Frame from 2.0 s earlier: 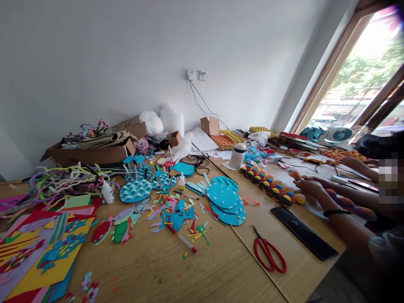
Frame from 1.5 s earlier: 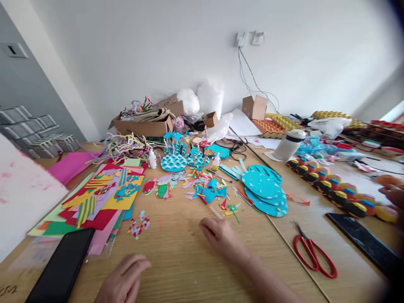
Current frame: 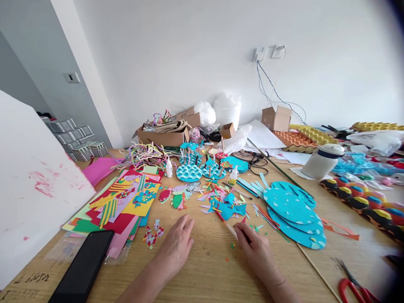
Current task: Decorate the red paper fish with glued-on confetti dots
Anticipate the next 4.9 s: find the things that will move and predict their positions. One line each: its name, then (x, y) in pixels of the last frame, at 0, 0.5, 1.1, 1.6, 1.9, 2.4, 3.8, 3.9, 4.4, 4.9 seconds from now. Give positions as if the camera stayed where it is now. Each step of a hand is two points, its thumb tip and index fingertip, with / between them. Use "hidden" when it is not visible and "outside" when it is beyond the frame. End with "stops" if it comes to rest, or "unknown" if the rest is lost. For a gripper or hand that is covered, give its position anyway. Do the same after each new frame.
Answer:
left hand: (186, 238)/(195, 221) (175, 215)/(181, 202) (174, 208)/(180, 198) (173, 207)/(177, 198) (174, 203)/(178, 195) (181, 189)/(181, 185) (181, 188)/(182, 186) (182, 187)/(182, 185) (178, 182)/(180, 180) (177, 183)/(181, 181)
right hand: (237, 229)/(233, 232) (236, 228)/(233, 229) (234, 230)/(231, 232) (234, 232)/(229, 232) (230, 232)/(226, 236) (228, 234)/(223, 240) stops

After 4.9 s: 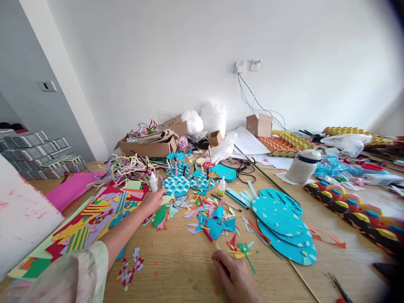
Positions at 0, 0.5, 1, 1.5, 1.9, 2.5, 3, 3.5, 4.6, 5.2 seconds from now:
light green paper fish: (167, 199) (167, 199) (169, 201) (190, 225) (201, 242) (184, 268) (180, 261) (179, 264) (178, 268) (180, 268)
left hand: (162, 199)/(166, 196) (162, 198)/(164, 199) (164, 199)/(165, 203) (176, 218)/(183, 222) (182, 237)/(194, 240) (177, 262)/(173, 262) (174, 259)/(174, 257) (169, 262)/(171, 260) (166, 277)/(176, 282) (167, 280)/(177, 284)
right hand: (217, 260)/(211, 266) (216, 260)/(211, 266) (216, 260)/(211, 266) (218, 251)/(215, 257) (204, 247)/(204, 250) (199, 266)/(198, 270) (190, 256)/(190, 263) (196, 248)/(193, 253) (191, 259)/(187, 263) (203, 255)/(200, 260)

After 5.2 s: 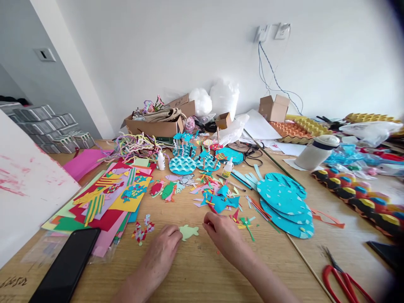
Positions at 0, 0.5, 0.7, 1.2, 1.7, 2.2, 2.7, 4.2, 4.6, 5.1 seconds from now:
left hand: (175, 240)/(184, 244) (174, 239)/(181, 240) (173, 240)/(186, 238) (173, 239)/(187, 241) (196, 258)/(212, 263) (180, 235)/(191, 230) (172, 235)/(180, 221) (176, 227)/(179, 227) (154, 224)/(160, 220) (138, 244)/(147, 230)
right hand: (208, 224)/(205, 228) (215, 271)/(209, 275) (216, 271)/(210, 275) (223, 269)/(216, 274) (212, 273)/(205, 274) (217, 253)/(212, 258) (204, 230)/(198, 223) (205, 220)/(200, 222) (209, 238)/(206, 243) (210, 233)/(207, 241)

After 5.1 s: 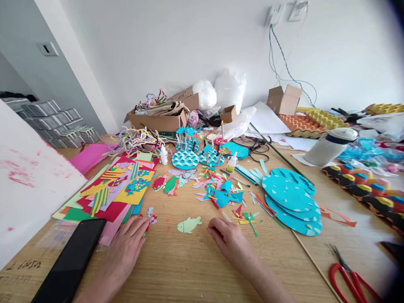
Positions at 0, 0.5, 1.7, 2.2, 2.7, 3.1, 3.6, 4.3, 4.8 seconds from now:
left hand: (142, 235)/(150, 222) (151, 238)/(156, 221) (140, 245)/(145, 230) (141, 247)/(148, 228) (153, 238)/(160, 222) (150, 236)/(154, 218) (151, 239)/(157, 223) (136, 248)/(144, 231) (166, 244)/(172, 249)

